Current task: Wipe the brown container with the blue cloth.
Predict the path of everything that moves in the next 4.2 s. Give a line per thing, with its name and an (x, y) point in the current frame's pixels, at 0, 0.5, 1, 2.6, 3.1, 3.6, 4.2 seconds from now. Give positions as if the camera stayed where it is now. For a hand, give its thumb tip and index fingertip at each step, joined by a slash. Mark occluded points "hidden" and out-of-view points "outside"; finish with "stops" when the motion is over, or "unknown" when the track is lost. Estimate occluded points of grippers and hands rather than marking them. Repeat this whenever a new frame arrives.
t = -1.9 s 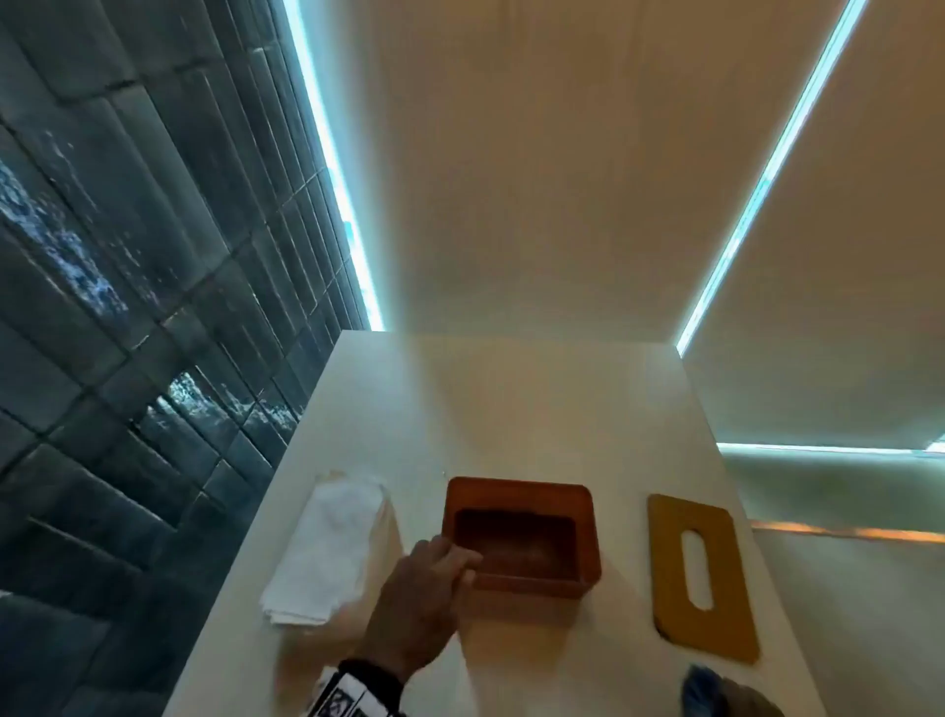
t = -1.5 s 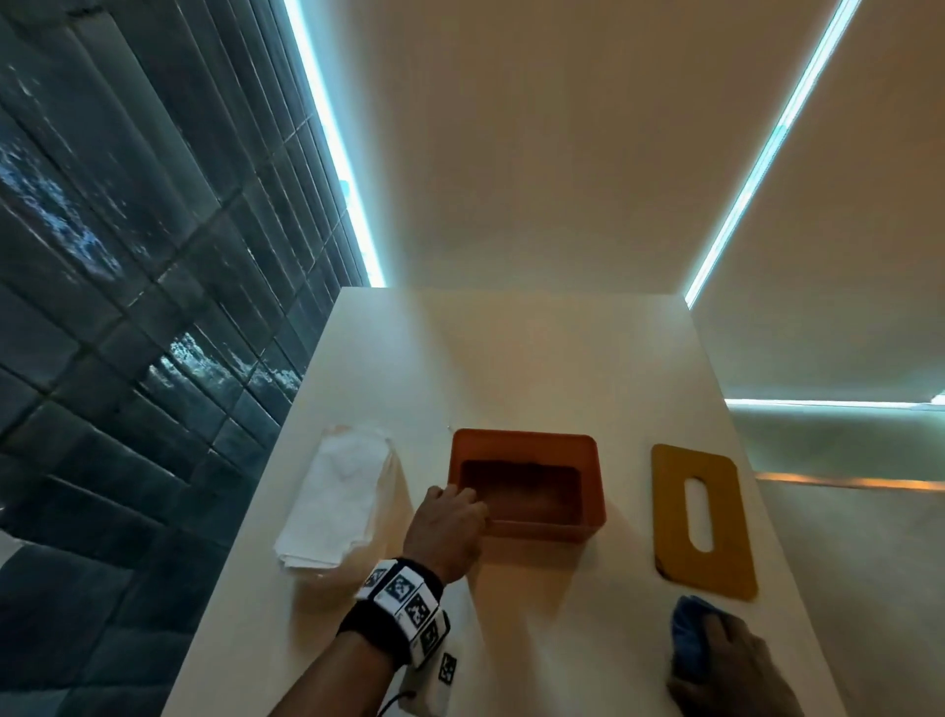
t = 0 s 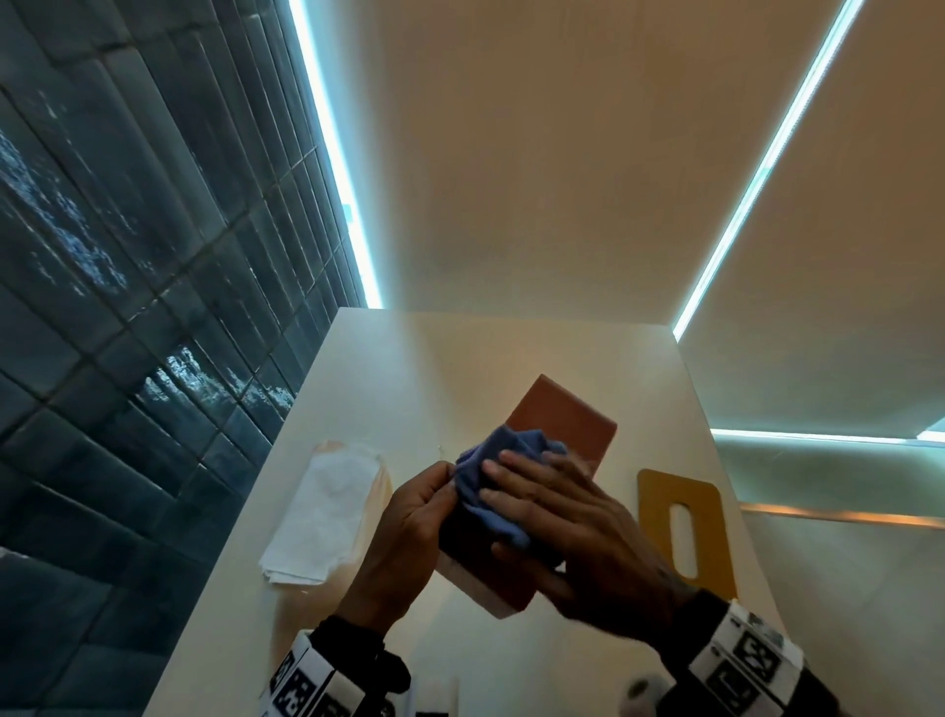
brown rectangular container: (526, 495) (524, 507) (516, 490) (520, 495) (520, 540) (510, 504) (482, 549)
blue cloth: (502, 473) (511, 487) (519, 490) (575, 407) (598, 450) (655, 434) (551, 488)
left hand: (462, 480)/(487, 484) (461, 474)/(476, 497) (456, 467)/(472, 492) (471, 513)/(473, 511) (520, 533)/(517, 482) (493, 563)/(504, 515) (485, 561)/(491, 511)
right hand: (498, 542)/(480, 487) (529, 542)/(501, 481) (529, 534)/(498, 483) (572, 398)/(561, 374) (637, 412)/(602, 413) (714, 398)/(666, 405) (551, 492)/(519, 436)

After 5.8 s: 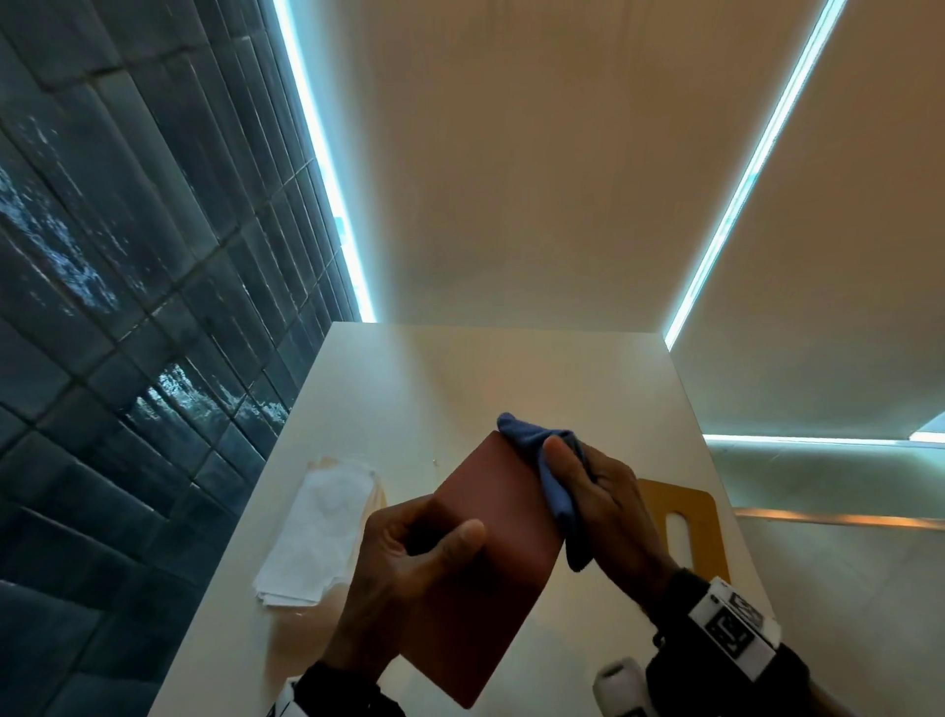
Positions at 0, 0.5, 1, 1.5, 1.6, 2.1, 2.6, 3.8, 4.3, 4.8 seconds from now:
brown rectangular container: (483, 565) (498, 579) (509, 508) (492, 552) (507, 566) (499, 558) (498, 545) (521, 566) (518, 535) (507, 552)
blue cloth: (549, 473) (580, 456) (615, 436) (539, 490) (566, 458) (545, 465) (548, 434) hidden hidden (539, 448)
left hand: (490, 537)/(476, 545) (484, 614)/(512, 538) (475, 646)/(484, 599) (475, 651)/(493, 608) (484, 649)/(495, 621) (493, 624)/(501, 564) (474, 625)/(488, 564) (499, 638)/(503, 543) (483, 611)/(503, 570) (487, 596)/(522, 571)

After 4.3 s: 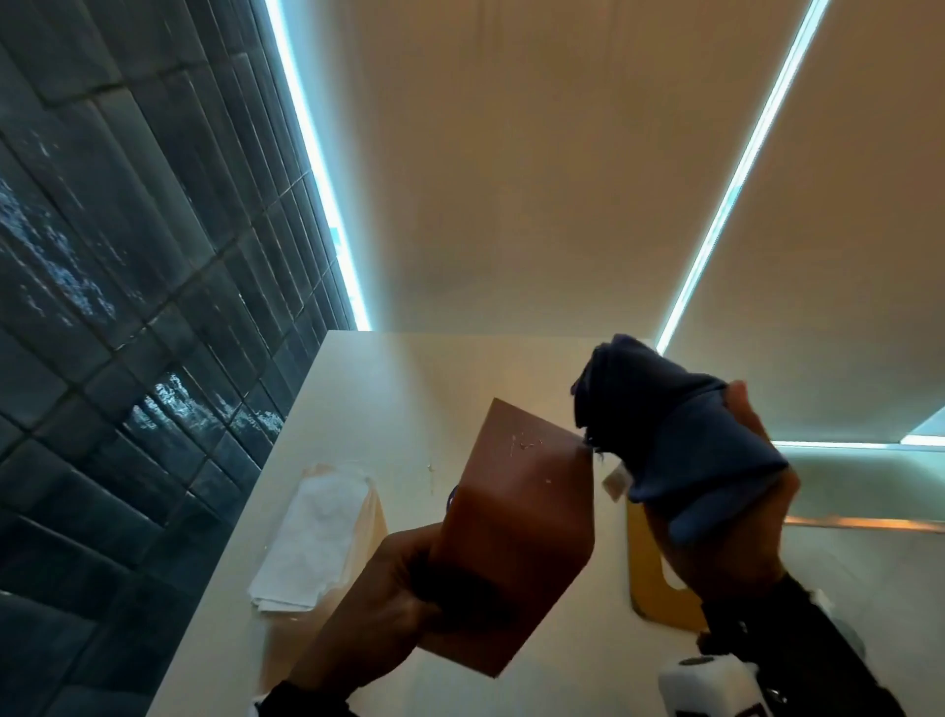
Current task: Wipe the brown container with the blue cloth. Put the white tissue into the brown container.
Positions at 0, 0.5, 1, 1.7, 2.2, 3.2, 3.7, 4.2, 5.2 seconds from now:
brown rectangular container: (509, 532) (501, 547) (490, 578) (485, 541) (471, 541) (457, 597) (461, 540) (481, 512) (473, 493)
blue cloth: hidden (527, 444) (487, 449) (507, 451) (507, 435) (503, 480) (611, 613) (692, 712) (661, 640)
left hand: (475, 606)/(495, 565) (479, 592)/(511, 563) (491, 595)/(520, 559) (477, 586)/(491, 560) (478, 563)/(484, 538) (453, 474)/(469, 465) (497, 513)/(514, 494) (518, 563)/(546, 549) (410, 518)/(421, 495)

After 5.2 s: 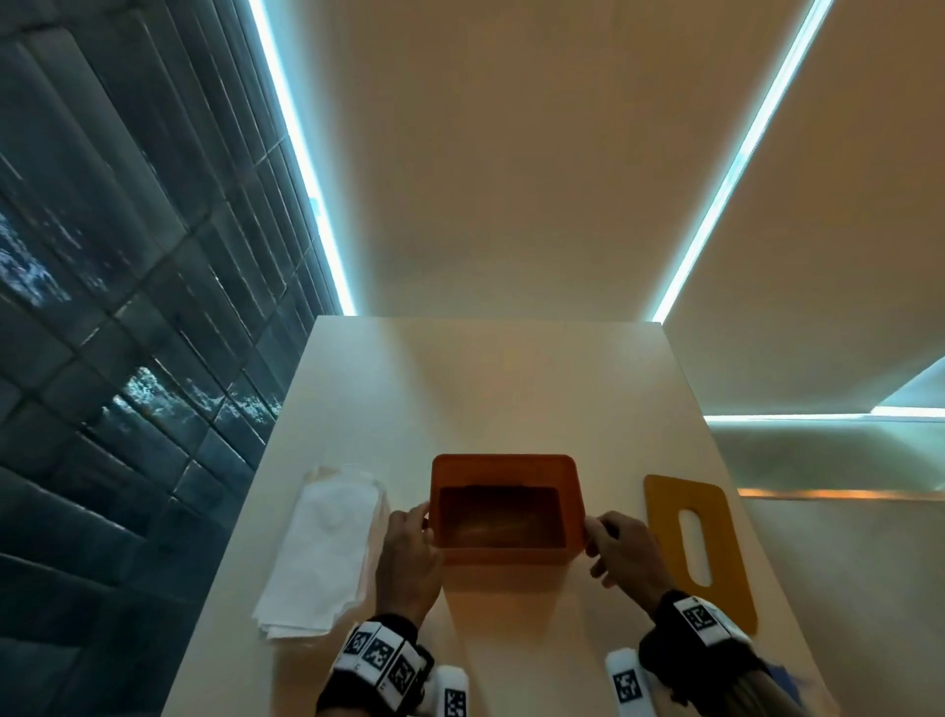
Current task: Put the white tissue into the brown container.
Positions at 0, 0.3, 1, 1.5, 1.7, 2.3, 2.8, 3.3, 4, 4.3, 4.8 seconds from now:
white tissue stack: (322, 551) (322, 551) (330, 536) (323, 539) (314, 537) (358, 549) (483, 456) (520, 484) (520, 502) (524, 504) (522, 512)
left hand: (428, 529)/(438, 502) (420, 528)/(422, 506) (329, 568)/(304, 566) (329, 554)/(321, 550) (310, 540)/(316, 531) (335, 565)/(350, 535) (401, 458)/(423, 468) (473, 478)/(461, 477) (478, 504)/(473, 498) (489, 506)/(465, 480) (488, 518)/(489, 517)
right hand: (588, 519)/(586, 541) (583, 497)/(594, 519) (371, 543)/(377, 559) (351, 533)/(373, 545) (327, 505)/(367, 538) (399, 430)/(392, 477) (532, 424)/(527, 425) (563, 483)/(561, 484) (559, 505)/(566, 497) (561, 488)/(572, 482) (557, 505)/(562, 508)

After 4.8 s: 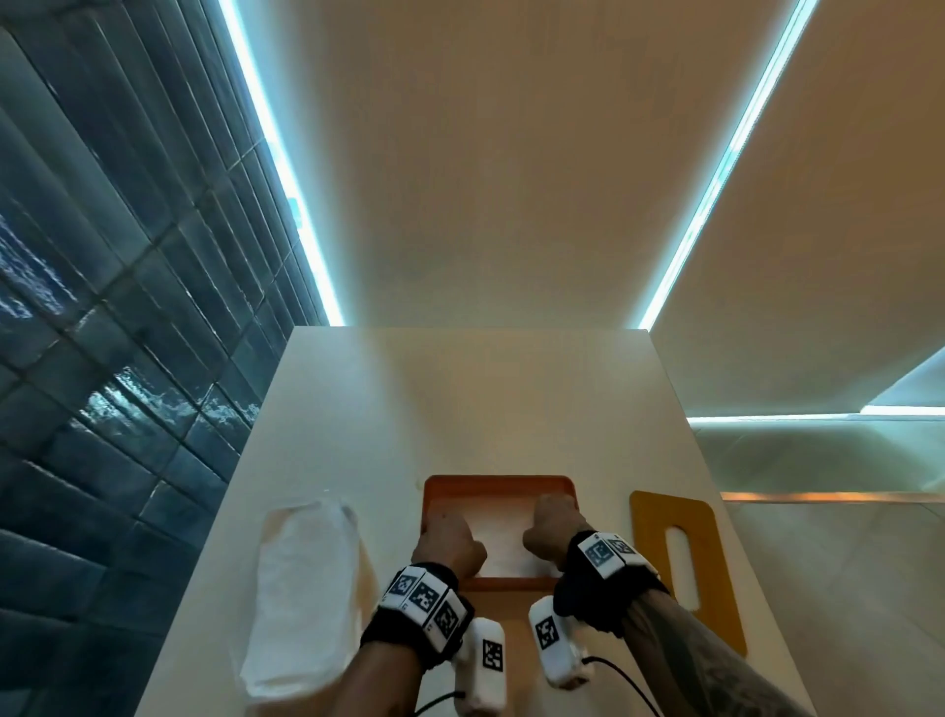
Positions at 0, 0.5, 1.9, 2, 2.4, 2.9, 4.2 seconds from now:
white tissue stack: (304, 597) (304, 597) (326, 547) (325, 549) stops
left hand: (464, 546)/(466, 545) (388, 534)/(386, 511) (315, 555)/(289, 561) (320, 556)/(302, 569) (313, 584)/(302, 594) (311, 568)/(276, 574) (322, 542)/(351, 563)
right hand: (537, 530)/(543, 532) (523, 521)/(528, 511) (339, 585)/(341, 581) (340, 582)/(341, 579) (352, 580)/(357, 577) (351, 616)/(355, 624) (317, 637)/(310, 603)

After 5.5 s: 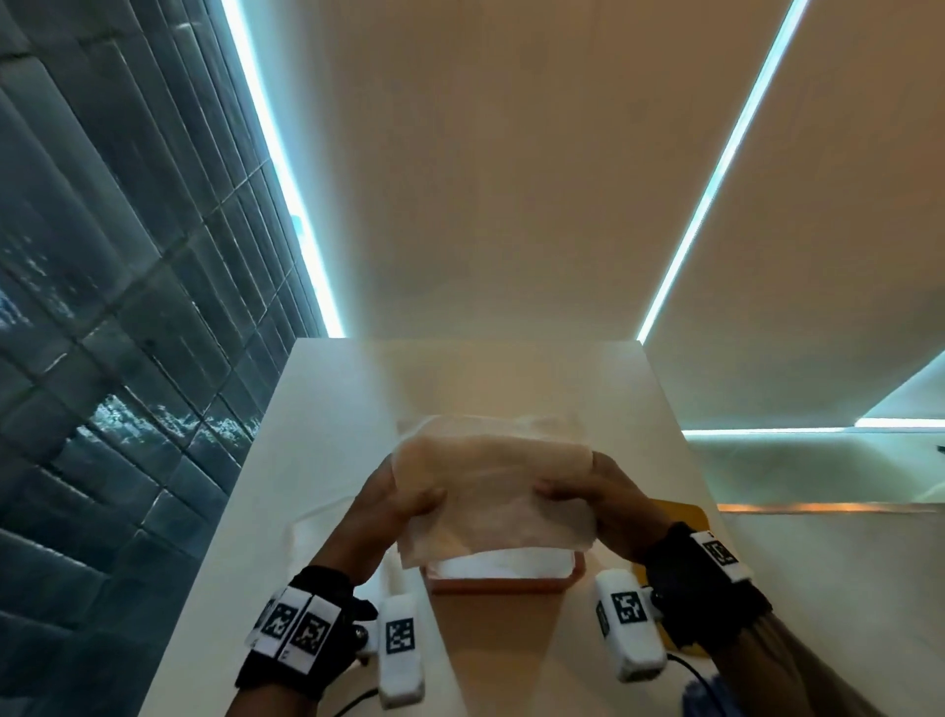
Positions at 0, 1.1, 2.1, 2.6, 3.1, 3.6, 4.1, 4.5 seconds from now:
white tissue stack: (493, 491) (506, 529) (500, 537) stops
white tissue stack: (322, 541) (322, 541) (322, 541) (322, 541) (301, 579) (298, 568) (264, 551) (281, 556)
left hand: (448, 492)/(442, 454) (450, 533)/(445, 487) (460, 541)/(464, 525) (341, 602)/(309, 591) (348, 596)/(330, 610) (361, 597)/(355, 600) (317, 535)/(332, 566) (349, 533)/(363, 547)
right hand: (536, 488)/(527, 457) (550, 524)/(558, 508) (538, 545)/(538, 509) (374, 626)/(362, 599) (395, 621)/(387, 597) (398, 614)/(387, 595) (392, 619)/(381, 587) (326, 562)/(331, 559)

